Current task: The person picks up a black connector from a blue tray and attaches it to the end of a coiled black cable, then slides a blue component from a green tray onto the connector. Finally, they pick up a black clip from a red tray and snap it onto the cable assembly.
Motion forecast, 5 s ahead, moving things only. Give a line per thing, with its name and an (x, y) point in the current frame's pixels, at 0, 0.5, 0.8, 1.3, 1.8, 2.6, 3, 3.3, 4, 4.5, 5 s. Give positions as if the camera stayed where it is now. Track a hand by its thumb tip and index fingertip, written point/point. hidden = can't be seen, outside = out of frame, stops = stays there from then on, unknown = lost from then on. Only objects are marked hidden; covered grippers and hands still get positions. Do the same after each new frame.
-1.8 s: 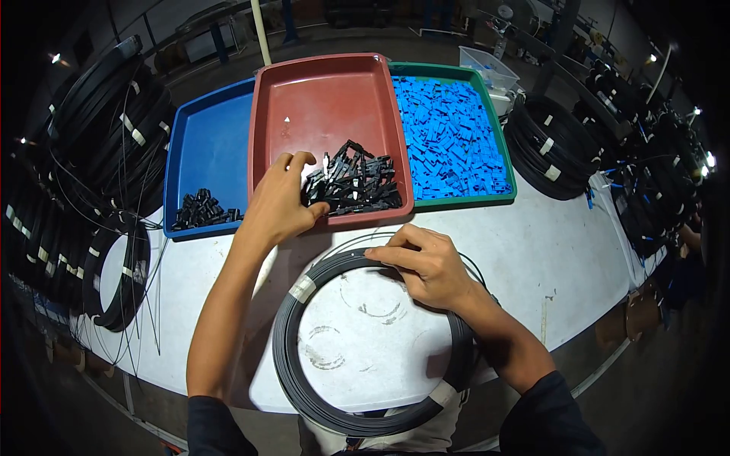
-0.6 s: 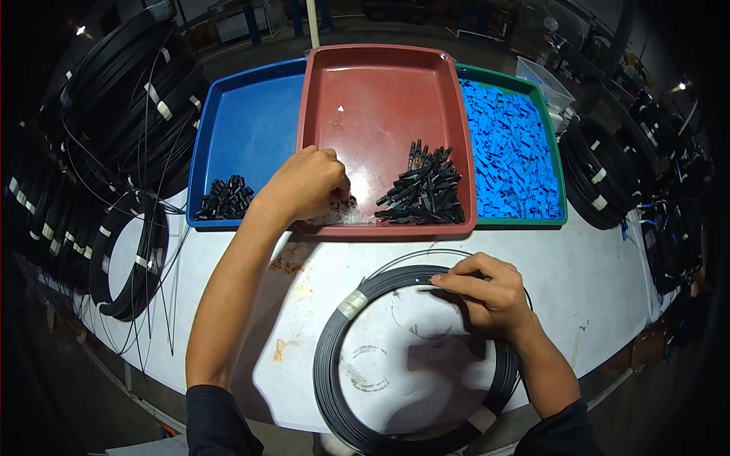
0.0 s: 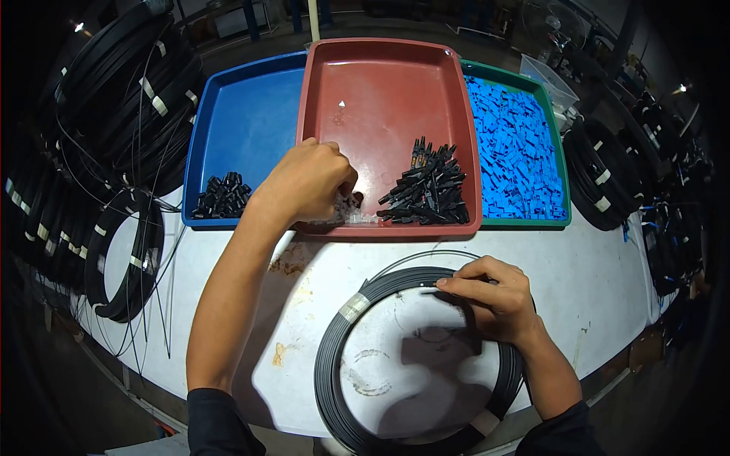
coiled black cable with black connector: (417, 365) (418, 365) (417, 365) (423, 372) (438, 377) stops
small clear plastic cap: hidden hidden hidden (378, 208) (438, 265) (436, 269) (437, 272) (435, 271) (438, 275) (427, 293) (421, 302)
left hand: (328, 192)/(340, 189) (345, 201)/(350, 197) (345, 199)/(349, 194) (366, 204)/(367, 194) (430, 273)/(432, 262) (427, 278)/(428, 269) (426, 281)/(429, 273) (425, 280)/(425, 272) (428, 282)/(430, 275) (431, 304)/(431, 280) (427, 317)/(429, 293)
right hand: (448, 297)/(440, 284) (452, 297)/(441, 284) (453, 298)/(441, 284) (469, 280)/(455, 268) (480, 280)/(471, 268) (478, 285)/(467, 274) (476, 286)/(463, 278) (471, 285)/(469, 273) (469, 278)/(475, 271) (471, 285)/(474, 277) (477, 284)/(469, 287)

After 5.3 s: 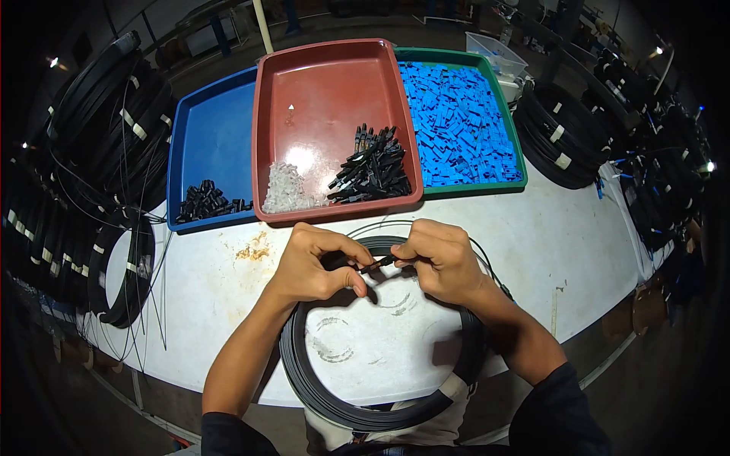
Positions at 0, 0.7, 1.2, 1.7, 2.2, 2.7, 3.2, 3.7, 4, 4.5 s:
coiled black cable with black connector: (381, 333) (383, 333) (384, 333) (383, 334) (391, 335) (407, 326) (413, 308) (415, 303) stops
left hand: (369, 284)/(365, 260) (371, 288)/(364, 261) (370, 292)/(363, 263) (367, 288)/(364, 261) (363, 283)/(359, 257) (424, 206)/(416, 178) (462, 142)/(468, 136) (470, 136)/(479, 134) (483, 156)/(492, 152) (489, 167)/(498, 161)
right hand: (407, 253)/(408, 256) (408, 252)/(405, 255) (403, 256)/(407, 257) (408, 255)/(403, 256) (392, 259)/(391, 247) (386, 266)/(386, 253) stops

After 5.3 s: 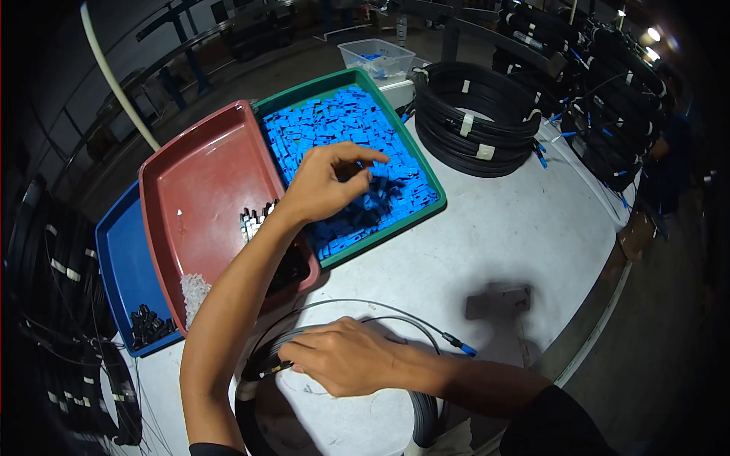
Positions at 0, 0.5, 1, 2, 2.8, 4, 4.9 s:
coiled black cable with black connector: (335, 397) (327, 425) (318, 434) stops
blue connector housing: (366, 164) (246, 246) (225, 346) hidden hidden (236, 362) (260, 363)
left hand: (370, 177)/(382, 161) (245, 256)/(257, 239) (236, 351)/(224, 344) (254, 365)/(251, 359) (257, 368)/(253, 362) (250, 371)/(226, 351) (274, 371)/(238, 342)
right hand: (301, 369)/(295, 357) (296, 373)/(291, 360) (293, 367)/(284, 354) (288, 379)/(267, 369) (292, 386)/(271, 370) (296, 347)/(279, 340) (291, 355)/(290, 345)

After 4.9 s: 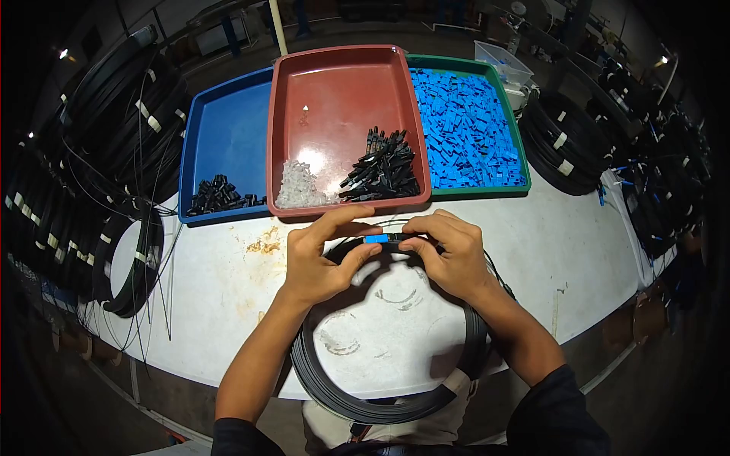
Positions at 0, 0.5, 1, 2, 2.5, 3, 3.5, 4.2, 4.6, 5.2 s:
blue connector housing: (375, 238) (376, 247) (380, 254) (377, 253) (378, 256) (377, 251) hidden hidden hidden hidden
left hand: (381, 252)/(367, 210) (380, 255)/(373, 222) (385, 260)/(387, 235) (380, 260)/(380, 238) (381, 263)/(380, 242) (379, 258)/(377, 238) (383, 260)/(385, 244) (384, 270)/(389, 258) (382, 261)/(379, 253) (380, 263)/(387, 260)
right hand: (404, 242)/(410, 230) (421, 243)/(414, 240) (419, 247)/(413, 244) (422, 246)/(419, 245) (419, 251)/(414, 249) (425, 247)/(419, 245) (400, 255)/(407, 248) (404, 257)/(405, 250) (413, 259)/(405, 248) (417, 256)/(408, 255)

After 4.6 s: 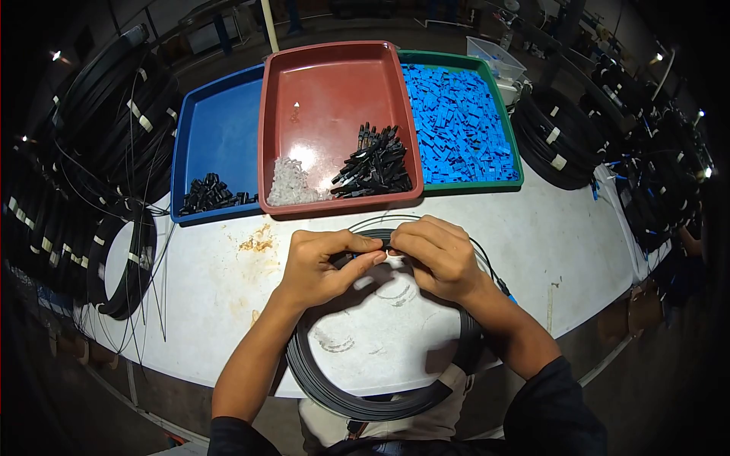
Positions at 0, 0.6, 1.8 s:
right hand: (405, 255)/(397, 244) (410, 252)/(401, 250) (404, 262)/(403, 261)

